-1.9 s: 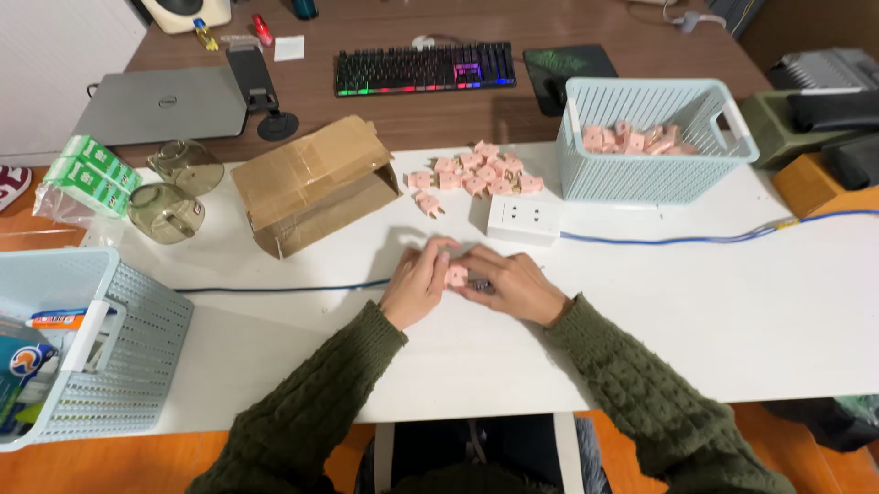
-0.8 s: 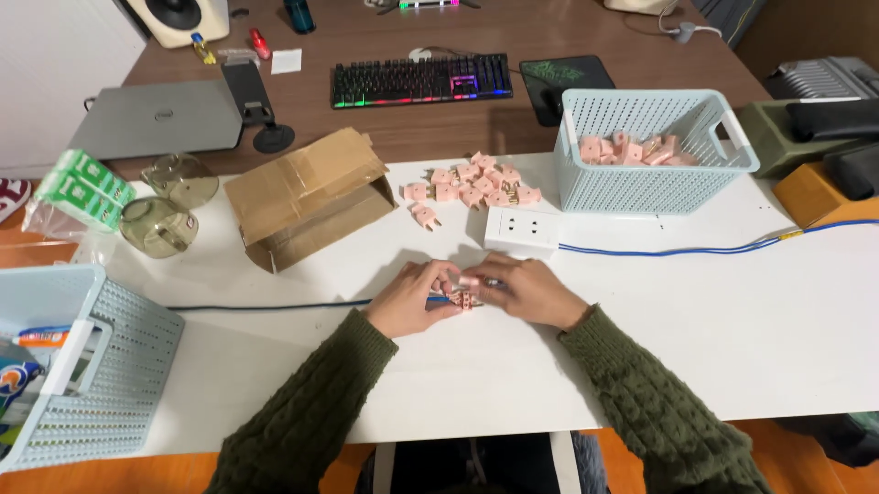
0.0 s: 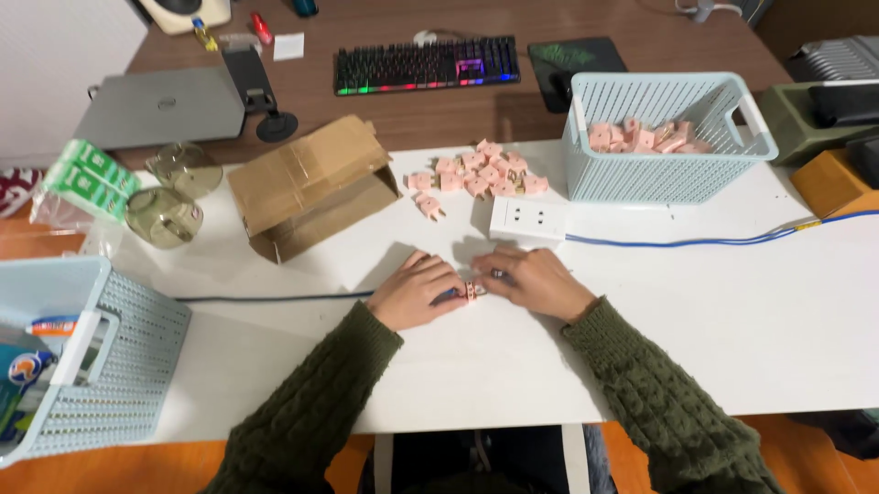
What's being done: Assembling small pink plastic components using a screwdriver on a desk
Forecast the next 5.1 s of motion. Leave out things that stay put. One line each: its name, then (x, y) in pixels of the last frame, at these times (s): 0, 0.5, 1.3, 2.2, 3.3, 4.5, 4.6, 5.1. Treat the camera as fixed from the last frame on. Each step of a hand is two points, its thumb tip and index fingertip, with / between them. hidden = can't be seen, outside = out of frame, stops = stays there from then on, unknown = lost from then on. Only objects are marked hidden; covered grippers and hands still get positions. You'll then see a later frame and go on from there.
small clear-handled screwdriver: (500, 276) (496, 287) (491, 287) (490, 288) (498, 242) (487, 258) (485, 260) (479, 261)
right hand: (478, 281)/(477, 277) (476, 305)/(478, 287) (475, 303)/(475, 286) (475, 301)/(476, 288) (496, 243)/(491, 217) (488, 257)/(481, 235) (488, 258)/(480, 237) (477, 262)/(475, 237)

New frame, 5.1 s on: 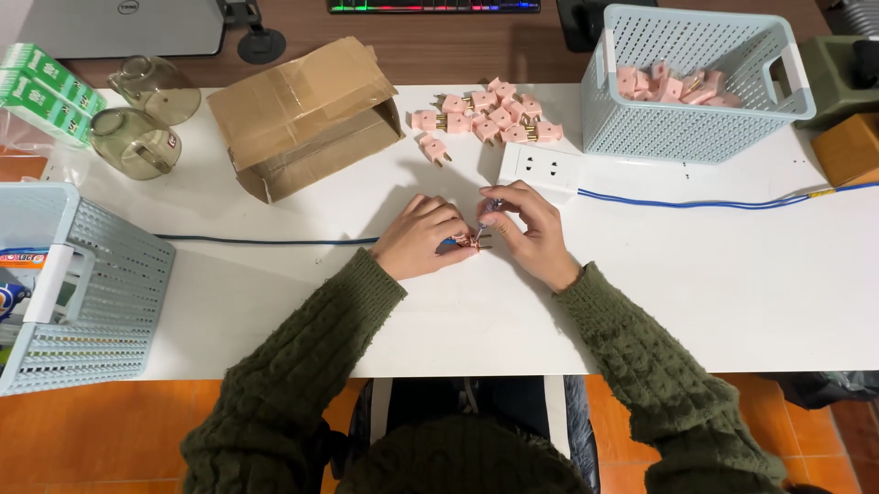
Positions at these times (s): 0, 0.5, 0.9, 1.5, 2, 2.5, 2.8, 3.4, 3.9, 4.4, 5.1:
small clear-handled screwdriver: (488, 214) (485, 214) (488, 213) (488, 218) (487, 221) (488, 221) (489, 219) (487, 219) (489, 221) (498, 213) (523, 187)
left hand: (473, 253)/(462, 238) (474, 250)/(458, 238) (474, 252)/(458, 239) (474, 249)/(460, 236) (474, 248)/(461, 235) (476, 249)/(459, 237) (473, 247)/(461, 235) (475, 248)/(460, 235) (476, 248)/(459, 237) (473, 248)/(462, 233) (422, 221)/(424, 206)
right hand: (485, 216)/(485, 188) (476, 210)/(473, 188) (479, 218)/(478, 190) (478, 226)/(474, 195) (476, 229)/(473, 202) (476, 229)/(472, 202) (480, 224)/(475, 195) (479, 225)/(475, 198) (480, 227)/(475, 201) (506, 214)/(503, 182) (520, 189)/(527, 159)

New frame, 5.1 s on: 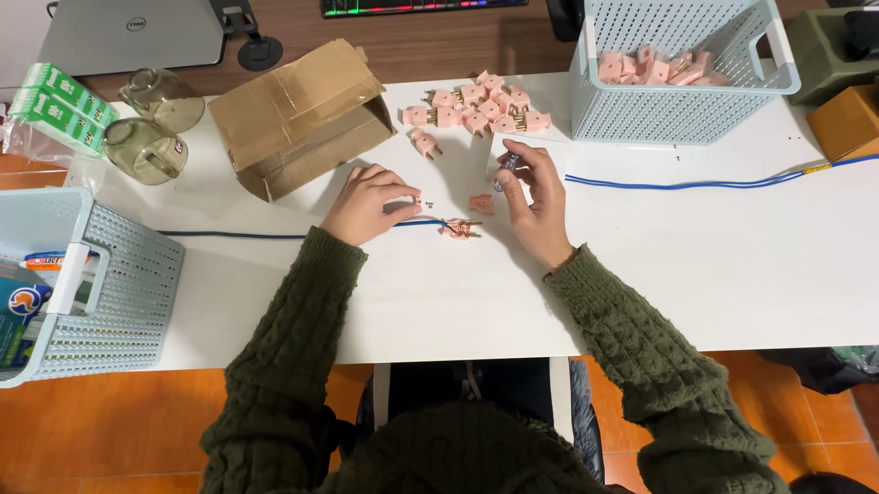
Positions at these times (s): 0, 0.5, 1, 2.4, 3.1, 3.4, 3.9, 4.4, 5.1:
small clear-handled screwdriver: (505, 170) (504, 189) (505, 202) (500, 209) (501, 201) (510, 181) (494, 191) (487, 192) (488, 198)
left hand: (415, 211)/(417, 196) (415, 207)/(417, 187) (445, 230)/(440, 223) (447, 237)/(444, 227) (452, 239)/(450, 222) (460, 241)/(459, 218) (460, 239)/(459, 222) (464, 234)/(463, 220) (461, 237)/(464, 210)
right hand: (504, 172)/(508, 143) (481, 192)/(482, 164) (478, 212)/(490, 194) (480, 210)/(475, 196) (483, 202)/(471, 184) (507, 187)/(488, 154) (487, 197)/(479, 179) (478, 197)/(472, 184) (483, 203)/(476, 191)

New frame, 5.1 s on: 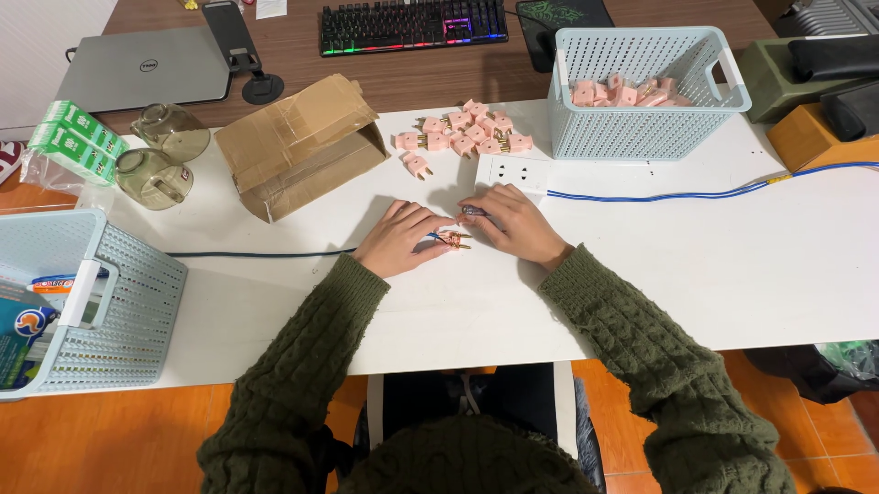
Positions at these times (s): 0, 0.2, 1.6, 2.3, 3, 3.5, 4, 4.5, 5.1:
small clear-handled screwdriver: (474, 211) (473, 214) (475, 207) (475, 198) (463, 214) stops
left hand: (450, 249)/(453, 224) (449, 250)/(451, 231) (448, 251)/(450, 235) (446, 251)/(444, 243) stops
right hand: (470, 216)/(463, 205) (468, 220)/(463, 209) (470, 214)/(463, 199) (473, 202)/(475, 171) (462, 218)/(458, 188) (455, 224)/(448, 192) (459, 223)/(443, 197) (454, 221)/(445, 191) (454, 224)/(453, 191)

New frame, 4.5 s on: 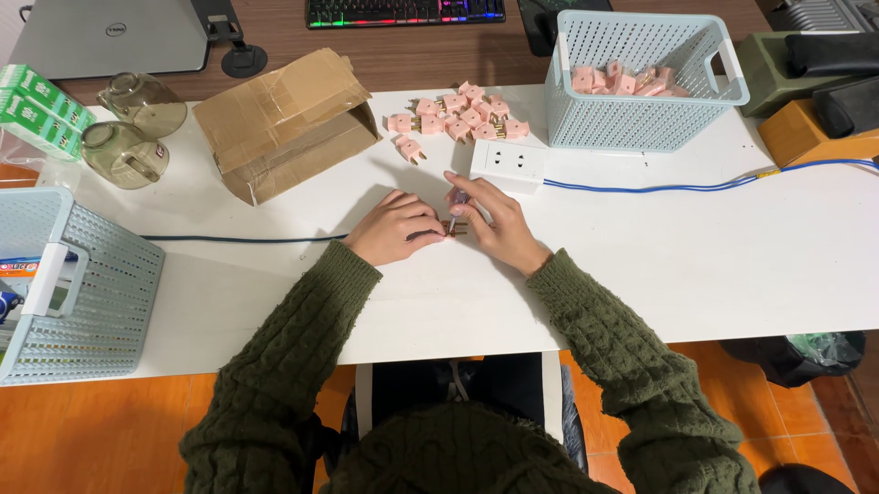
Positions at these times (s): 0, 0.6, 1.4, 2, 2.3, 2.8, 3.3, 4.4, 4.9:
small clear-handled screwdriver: (457, 203) (458, 202) (458, 205) (458, 207) (459, 206) (457, 208) (459, 206) (460, 203) (474, 188)
right hand: (452, 208)/(444, 176) (452, 211)/(452, 176) (454, 206)/(449, 183) (456, 207)/(450, 182) (457, 206)/(448, 180) (454, 211)/(447, 188) (461, 205)/(443, 184) (457, 206)/(447, 177) (470, 190)/(474, 156)

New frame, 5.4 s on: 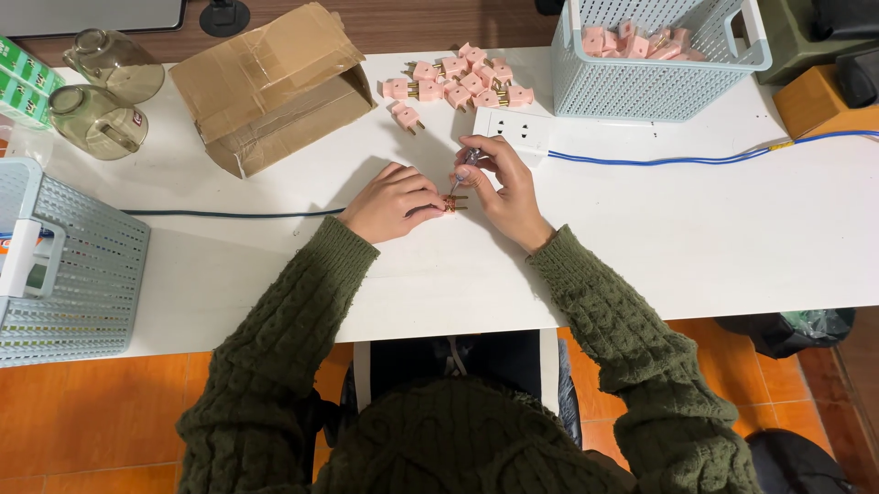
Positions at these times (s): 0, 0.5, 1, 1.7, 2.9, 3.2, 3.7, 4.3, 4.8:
pink plug cover: (463, 179) (463, 179) (463, 179) (463, 179) (463, 179) (463, 179) (463, 179) (463, 179) (455, 197)
small clear-handled screwdriver: (466, 167) (462, 166) (457, 166) (456, 174) (459, 169) (459, 170) (460, 170) (469, 166) (476, 191)
right hand: (460, 169)/(463, 139) (449, 171)/(461, 141) (448, 170)/(453, 140) (447, 176)/(443, 149) (463, 166)/(452, 142) (456, 166)/(451, 144) (465, 168)/(450, 143) (464, 167)/(458, 138) (451, 199)/(454, 184)

